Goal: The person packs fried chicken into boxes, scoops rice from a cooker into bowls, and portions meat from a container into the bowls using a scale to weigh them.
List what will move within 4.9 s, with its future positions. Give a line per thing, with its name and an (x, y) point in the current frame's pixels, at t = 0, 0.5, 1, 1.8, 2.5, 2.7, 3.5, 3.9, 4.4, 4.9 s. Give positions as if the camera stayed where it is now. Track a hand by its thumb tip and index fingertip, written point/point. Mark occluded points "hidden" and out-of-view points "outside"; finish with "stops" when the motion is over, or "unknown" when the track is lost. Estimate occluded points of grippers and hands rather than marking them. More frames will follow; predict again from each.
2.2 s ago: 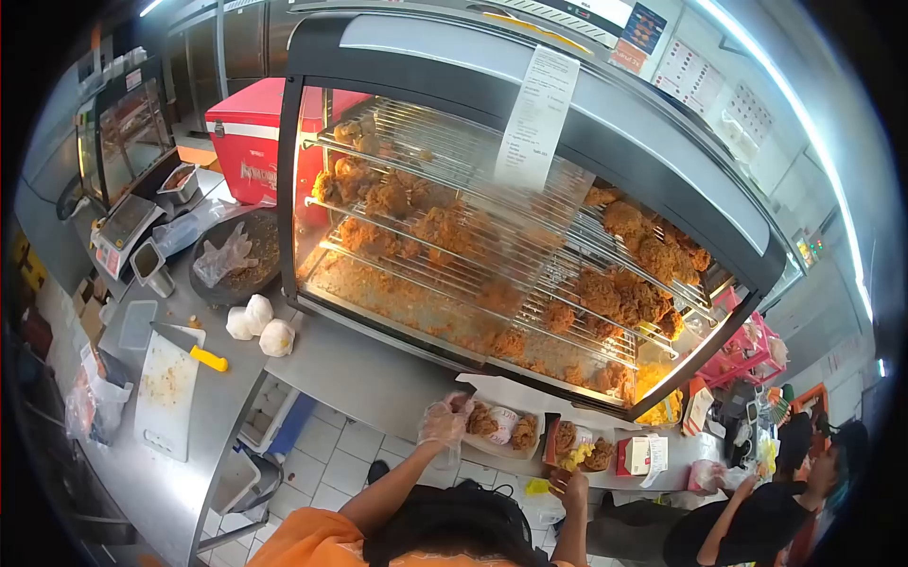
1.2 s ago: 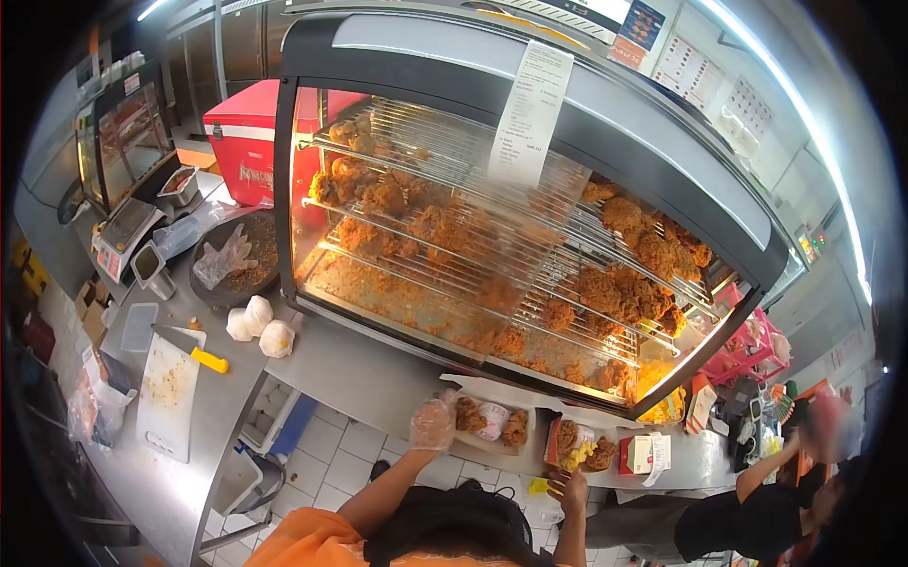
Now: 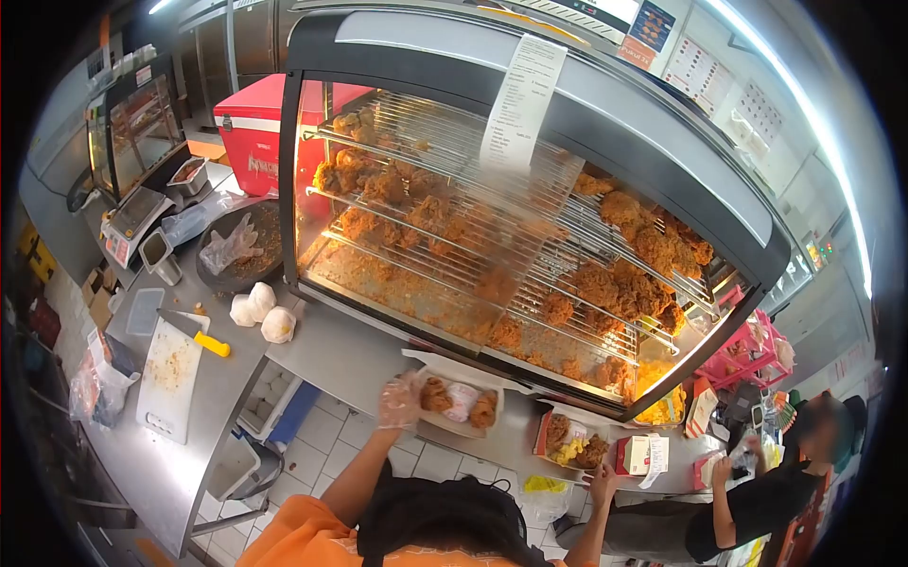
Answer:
green-sided takeaway chicken box: (457, 401) (443, 398) (442, 399) (443, 398) (442, 399) (442, 398) (443, 398) (442, 398) (441, 398) (424, 396)
left hand: (417, 383)/(413, 380) (403, 378)/(398, 384) (403, 379)/(398, 387) (403, 380)/(397, 389) (403, 379)/(397, 388) (404, 380)/(396, 388) (403, 380)/(396, 388) (403, 379)/(396, 388) (403, 379)/(397, 387) (379, 383)/(380, 378)
right hand: (601, 464)/(595, 466) (592, 461)/(583, 462) (594, 462)/(583, 465) (594, 463)/(582, 464) (588, 464)/(583, 464) (592, 463)/(582, 466) (592, 463)/(582, 466) (590, 464)/(585, 467) (595, 464)/(583, 466) (659, 474)/(654, 472)

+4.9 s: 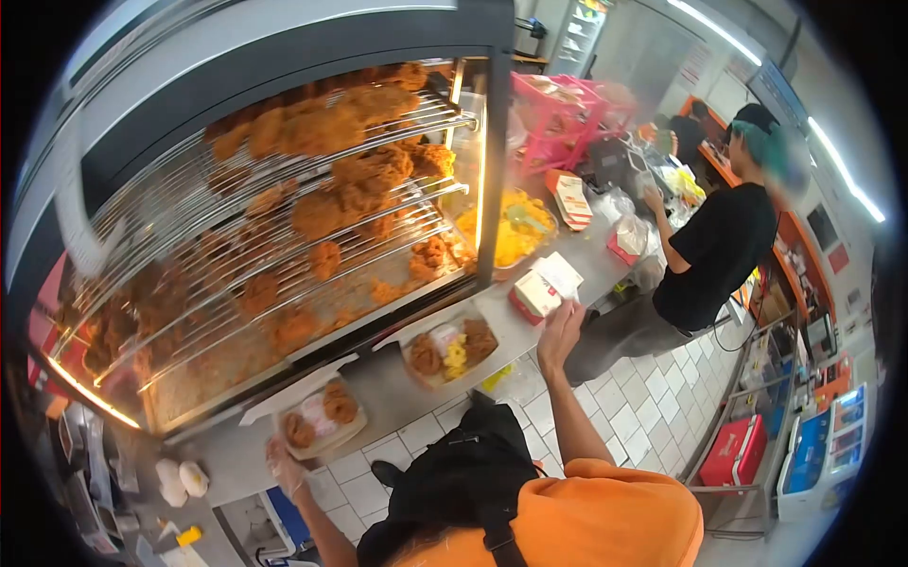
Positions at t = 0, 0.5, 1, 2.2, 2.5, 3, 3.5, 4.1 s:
clear packet of sauce sachets: hidden hidden (568, 129) (313, 411) stops
left hand: (282, 443)/(281, 437) (387, 393)/(377, 398) (451, 427)/(450, 436) (360, 527)/(357, 526) (398, 385)/(387, 367) (437, 364)/(420, 337) (492, 338)/(488, 316) (496, 325)/(481, 311)
right hand: (567, 303)/(563, 302) (566, 130)/(569, 124) (574, 118)/(570, 120) (374, 412)/(364, 402) (498, 302)/(496, 283) (482, 339)/(479, 316) (484, 293)/(473, 288) (488, 303)/(475, 298)

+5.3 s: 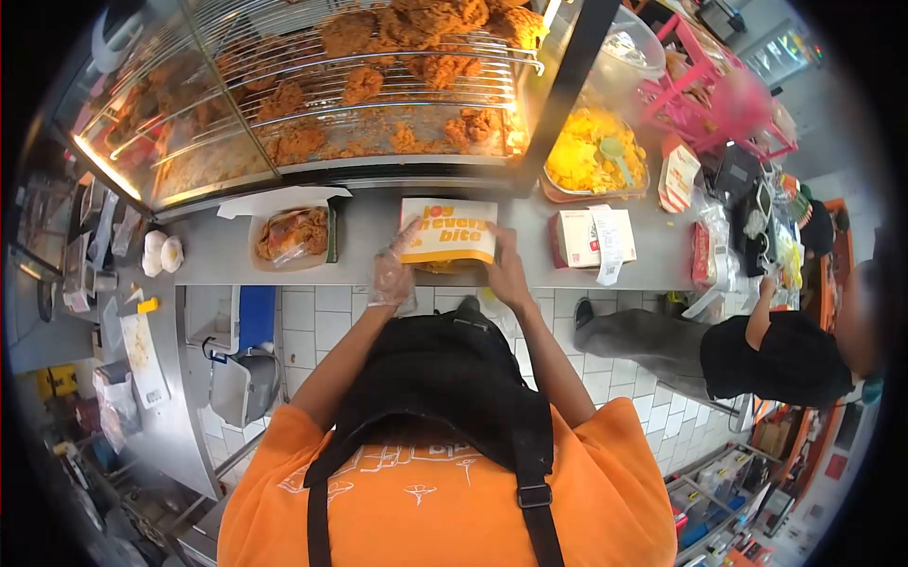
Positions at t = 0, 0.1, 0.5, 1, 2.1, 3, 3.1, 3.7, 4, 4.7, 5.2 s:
green-sided takeaway chicken box: (294, 235) (294, 235) (294, 235) (294, 235) (294, 235) (294, 235) (302, 235) (285, 235) (241, 240) (277, 239) (284, 244)
red-sided takeaway chicken box: (448, 235) (448, 232) (452, 242) (449, 239) (525, 239) (623, 227) stops
left hand: (422, 247)/(421, 219) (418, 247)/(420, 217) (402, 226)/(413, 207) (415, 263)/(410, 208) (493, 279)/(508, 226) (247, 241)/(240, 239) (279, 244)/(268, 228) (289, 235)/(288, 220) (227, 208)/(224, 197) (267, 256)/(259, 222) (261, 248)/(268, 225)
right hand: (483, 251)/(493, 220) (484, 248)/(494, 217) (503, 236)/(485, 209) (477, 273)/(484, 214) (550, 254)/(547, 221) (376, 245)/(376, 233) (335, 248)/(344, 228) (330, 252)/(348, 237) (341, 225)/(347, 203) (316, 254)/(314, 220) (323, 249)/(316, 216)

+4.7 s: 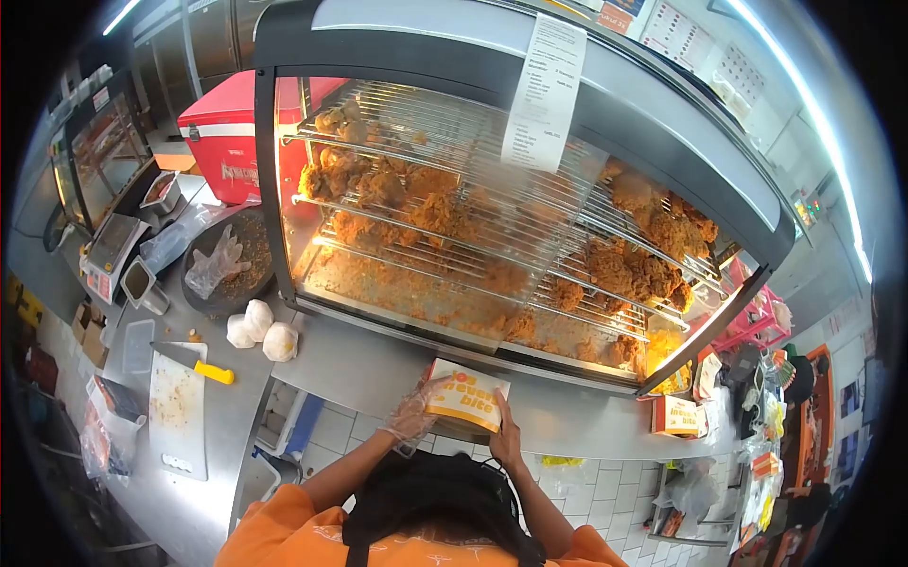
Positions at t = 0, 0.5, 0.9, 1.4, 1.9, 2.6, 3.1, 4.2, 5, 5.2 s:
long white order receipt: (543, 94) (543, 94) (543, 94) (543, 94) (543, 94) (547, 94) (597, 435) (597, 407) (594, 417) (596, 425)
left hand: (440, 406)/(450, 375) (435, 396)/(446, 377) (446, 435)/(449, 385) (450, 430)/(468, 392) (454, 435)/(476, 408) (466, 443)/(481, 407) (539, 463)/(554, 449) (596, 444)/(606, 409) (579, 452)/(593, 399) (582, 454)/(596, 401)
right hand: (490, 417)/(500, 389) (507, 417)/(505, 387) (476, 447)/(498, 403) (470, 437)/(479, 399) (482, 441)/(482, 409) (551, 126)/(591, 121) (592, 443)/(596, 439) (585, 424)/(587, 412) (586, 433)/(587, 429) (608, 428)/(611, 424)

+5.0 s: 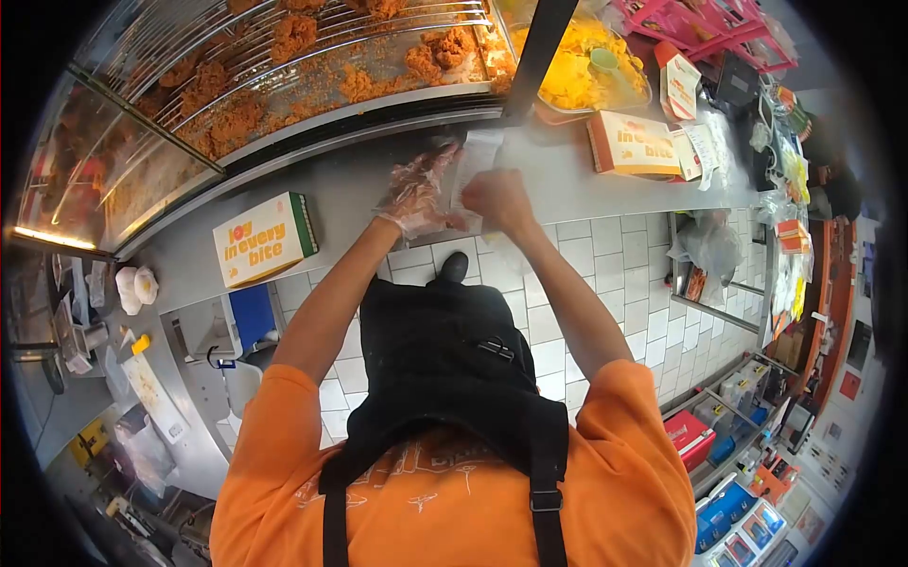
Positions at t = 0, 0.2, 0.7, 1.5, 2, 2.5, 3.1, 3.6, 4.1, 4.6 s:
green-sided takeaway chicken box: (264, 240) (264, 240) (268, 237) (574, 192) (658, 135) (635, 139) (656, 139) (643, 159) (664, 159) (693, 153)
red-sided takeaway chicken box: (634, 146) (634, 146) (634, 146) (634, 146) (634, 146) (634, 146) (634, 146) (634, 146) (682, 196) (714, 188)
long white order receipt: (475, 170) (476, 182) (483, 214) (623, 210) (689, 214) (650, 144) (639, 184) (640, 121) stops
small white and red box with receipt attached: (692, 152) (692, 152) (692, 152) (692, 152) (692, 152) (692, 152) (692, 152) (703, 150) (743, 154) (744, 151)
left hand: (463, 231)/(455, 145) (464, 235)/(459, 146) (268, 281)/(252, 220) (556, 227)/(591, 165) (646, 166)/(661, 107) (640, 149)/(619, 100) (659, 187)/(674, 137) (633, 204)/(656, 156) (661, 196)/(688, 159) (694, 179)/(697, 144)
right hand: (470, 198)/(472, 191) (502, 182)/(508, 173) (505, 232)/(497, 217) (605, 205)/(614, 181) (717, 201)/(710, 212) (683, 157)/(681, 161) (690, 154)/(687, 144) (680, 156)/(689, 143) (707, 165)/(702, 149) (739, 163)/(724, 152)

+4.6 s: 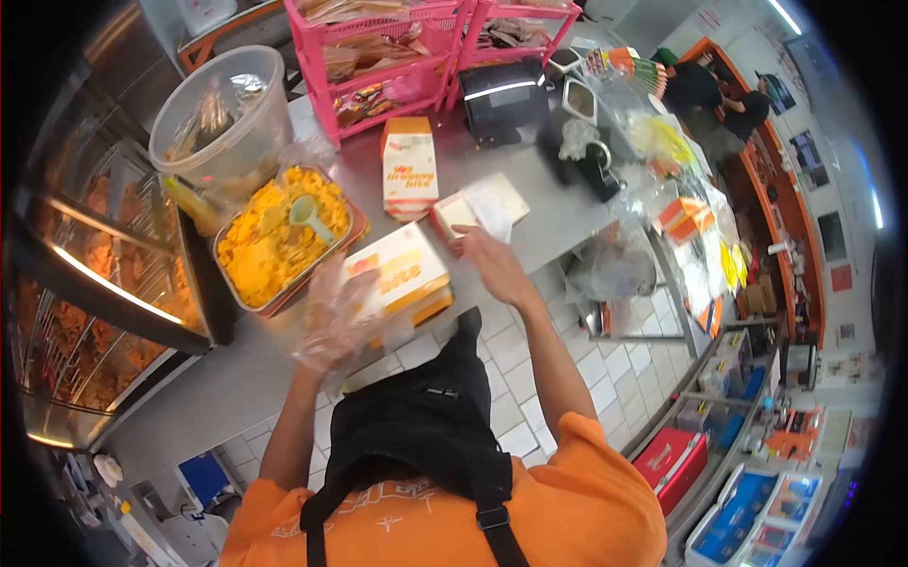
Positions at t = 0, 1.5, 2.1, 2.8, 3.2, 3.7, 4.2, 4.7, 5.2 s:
green-sided takeaway chicken box: (393, 272) (408, 315) (411, 312) (409, 322) (438, 298) (438, 298) (438, 298) (401, 280) (406, 281)
red-sided takeaway chicken box: (423, 306) (368, 260) (375, 254) (405, 273) (405, 276) (409, 268) (371, 294) (309, 371) (314, 359)
left hand: (379, 319)/(369, 273) (400, 339)/(347, 330) (424, 339)/(397, 303) (402, 327)/(361, 315) (411, 308)/(352, 294) (418, 302)/(383, 293) (351, 317)/(340, 309) (288, 388)/(266, 387) (341, 385)/(313, 345)
right hand: (463, 241)/(459, 229) (420, 264)/(364, 236) (415, 257)/(372, 233) (457, 269)/(402, 246) (456, 278)/(401, 247) (412, 241)/(397, 215) (380, 278)/(363, 229) (432, 297)/(374, 270) (345, 252)/(352, 228)

